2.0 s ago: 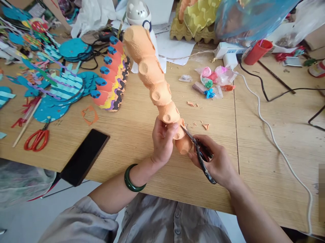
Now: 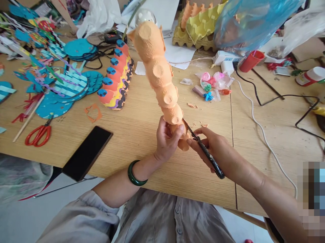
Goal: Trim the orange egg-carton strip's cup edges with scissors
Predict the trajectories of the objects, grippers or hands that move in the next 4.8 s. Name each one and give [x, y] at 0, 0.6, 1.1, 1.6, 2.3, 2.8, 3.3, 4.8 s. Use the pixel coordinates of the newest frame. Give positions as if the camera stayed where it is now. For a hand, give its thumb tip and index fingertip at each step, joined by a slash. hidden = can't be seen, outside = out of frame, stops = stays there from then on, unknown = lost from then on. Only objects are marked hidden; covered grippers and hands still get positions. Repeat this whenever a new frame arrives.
orange egg-carton strip: [168, 101] [168, 102] [167, 103] [167, 105] [165, 108] [168, 107] [168, 106] [181, 111]
black-handled scissors: [200, 144] [199, 142] [203, 134] [201, 136] [195, 140] [198, 138] [204, 135] [208, 130]
left hand: [184, 124]/[177, 120] [183, 123]/[176, 117] [178, 120]/[175, 114] [176, 120]/[176, 114] [173, 118]/[174, 120] [175, 119]/[176, 120] [173, 118]/[176, 118] [185, 127]/[185, 125]
right hand: [186, 137]/[193, 144] [186, 134]/[201, 147] [186, 133]/[198, 141] [201, 142]/[195, 132] [196, 136]/[191, 131] [189, 141]/[191, 137] [196, 138]/[194, 133] [194, 132]/[194, 124]

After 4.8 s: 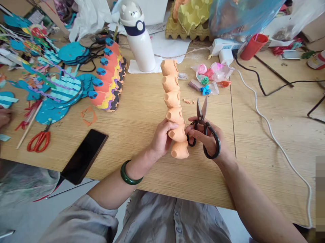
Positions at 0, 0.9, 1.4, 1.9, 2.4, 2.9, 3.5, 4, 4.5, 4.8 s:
orange egg-carton strip: [173, 108] [170, 106] [167, 104] [171, 105] [153, 99] [154, 98] [157, 98] [157, 97] [150, 94] [151, 94]
black-handled scissors: [203, 127] [207, 127] [204, 128] [210, 125] [208, 126] [198, 132] [199, 134] [203, 128] [199, 129] [199, 130]
left hand: [178, 125]/[179, 122] [176, 120]/[176, 120] [179, 119]/[178, 113] [188, 129]/[188, 120] [176, 121]/[174, 101] [175, 122]/[174, 99] [176, 121]/[176, 102] [176, 117]/[173, 104] [170, 110]/[168, 104] [170, 110]/[167, 104]
right hand: [187, 129]/[189, 121] [194, 129]/[193, 117] [188, 131]/[190, 120] [192, 128]/[194, 117] [195, 130]/[197, 118] [189, 139]/[190, 127] [189, 141]/[190, 128] [190, 133]/[196, 121] [191, 133]/[195, 122] [194, 130]/[196, 121]

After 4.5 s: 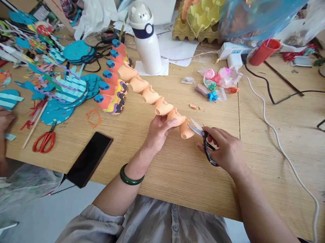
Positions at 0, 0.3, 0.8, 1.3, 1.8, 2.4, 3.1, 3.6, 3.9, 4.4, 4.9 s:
orange egg-carton strip: [157, 101] [159, 101] [160, 101] [159, 101] [167, 102] [170, 106] stops
left hand: [177, 119]/[174, 110] [177, 118]/[173, 110] [177, 117]/[174, 110] [178, 117]/[173, 111] [186, 126]/[180, 112] [196, 137]/[183, 116] [195, 136]/[183, 118] [194, 134]/[183, 116] [197, 137]/[184, 117] [197, 138]/[184, 118] [193, 132]/[182, 116]
right hand: [197, 141]/[201, 130] [200, 138]/[202, 129] [201, 141]/[204, 132] [201, 138]/[206, 129] [206, 138]/[203, 128] [195, 144]/[202, 136] [197, 143]/[200, 140] [197, 141]/[204, 133] [196, 143]/[201, 130] stops

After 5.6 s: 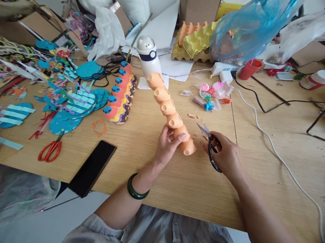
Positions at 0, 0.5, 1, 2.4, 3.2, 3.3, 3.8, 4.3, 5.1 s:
orange egg-carton strip: [171, 114] [167, 114] [166, 113] [184, 118] [209, 132] [209, 132] [218, 123] [213, 127] [192, 130]
black-handled scissors: [210, 140] [211, 136] [187, 101] [213, 134] [230, 139] [232, 139] [233, 133] [232, 136] [220, 134]
left hand: [187, 133]/[179, 124] [180, 127]/[176, 123] [179, 126]/[176, 121] [191, 138]/[186, 125] [201, 162]/[199, 130] [201, 163]/[199, 129] [190, 139]/[179, 115] [178, 125]/[184, 127] [194, 145]/[192, 133]
right hand: [202, 141]/[207, 137] [208, 136]/[207, 132] [188, 103]/[182, 96] [206, 133]/[203, 124] [226, 124]/[223, 124] [224, 125]/[223, 124] [234, 121]/[234, 122] [229, 122]/[230, 123] [212, 129]/[209, 125]

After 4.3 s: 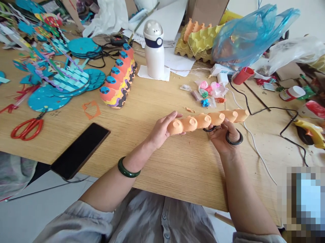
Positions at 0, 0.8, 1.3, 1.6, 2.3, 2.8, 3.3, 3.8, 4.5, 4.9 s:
orange egg-carton strip: [210, 119] [191, 119] [177, 109] [177, 111] [177, 114] stops
black-handled scissors: [224, 130] [215, 126] [196, 131] [194, 131] [195, 134] [193, 134] [192, 135] [194, 133] [193, 134] [197, 136]
left hand: [179, 112]/[184, 117] [192, 132]/[190, 123] [186, 122]/[180, 114] [188, 125]/[182, 115] [189, 127]/[186, 116] [186, 122]/[185, 117] [181, 116]/[185, 118] stops
right hand: [224, 117]/[224, 118] [209, 121]/[205, 118] [190, 136]/[191, 123] [195, 139]/[190, 122] [198, 136]/[191, 124] [196, 136]/[189, 126] [194, 137]/[187, 128] [195, 137]/[188, 125] [196, 136]/[190, 126] [192, 138]/[186, 135]

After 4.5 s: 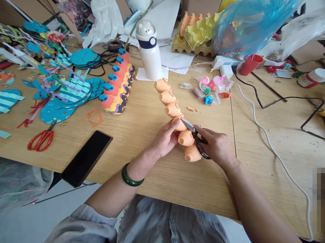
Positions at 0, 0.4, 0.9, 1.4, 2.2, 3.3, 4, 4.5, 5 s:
black-handled scissors: [196, 135] [200, 137] [202, 135] [202, 131] [199, 135] [203, 131] [196, 135] [194, 136] [193, 135]
left hand: [180, 117]/[186, 117] [181, 117]/[187, 119] [178, 117]/[184, 118] [173, 118]/[179, 114] [178, 119]/[182, 116] [175, 115]/[182, 115] [175, 115]/[185, 117] [174, 116]/[183, 117] [174, 115]/[181, 117]
right hand: [200, 137]/[192, 126] [194, 140]/[188, 137] [193, 140]/[189, 134] [200, 136]/[196, 125] [197, 140]/[194, 130] [204, 136]/[198, 124] [199, 136]/[192, 126] [198, 137]/[191, 127] [195, 137]/[190, 128]

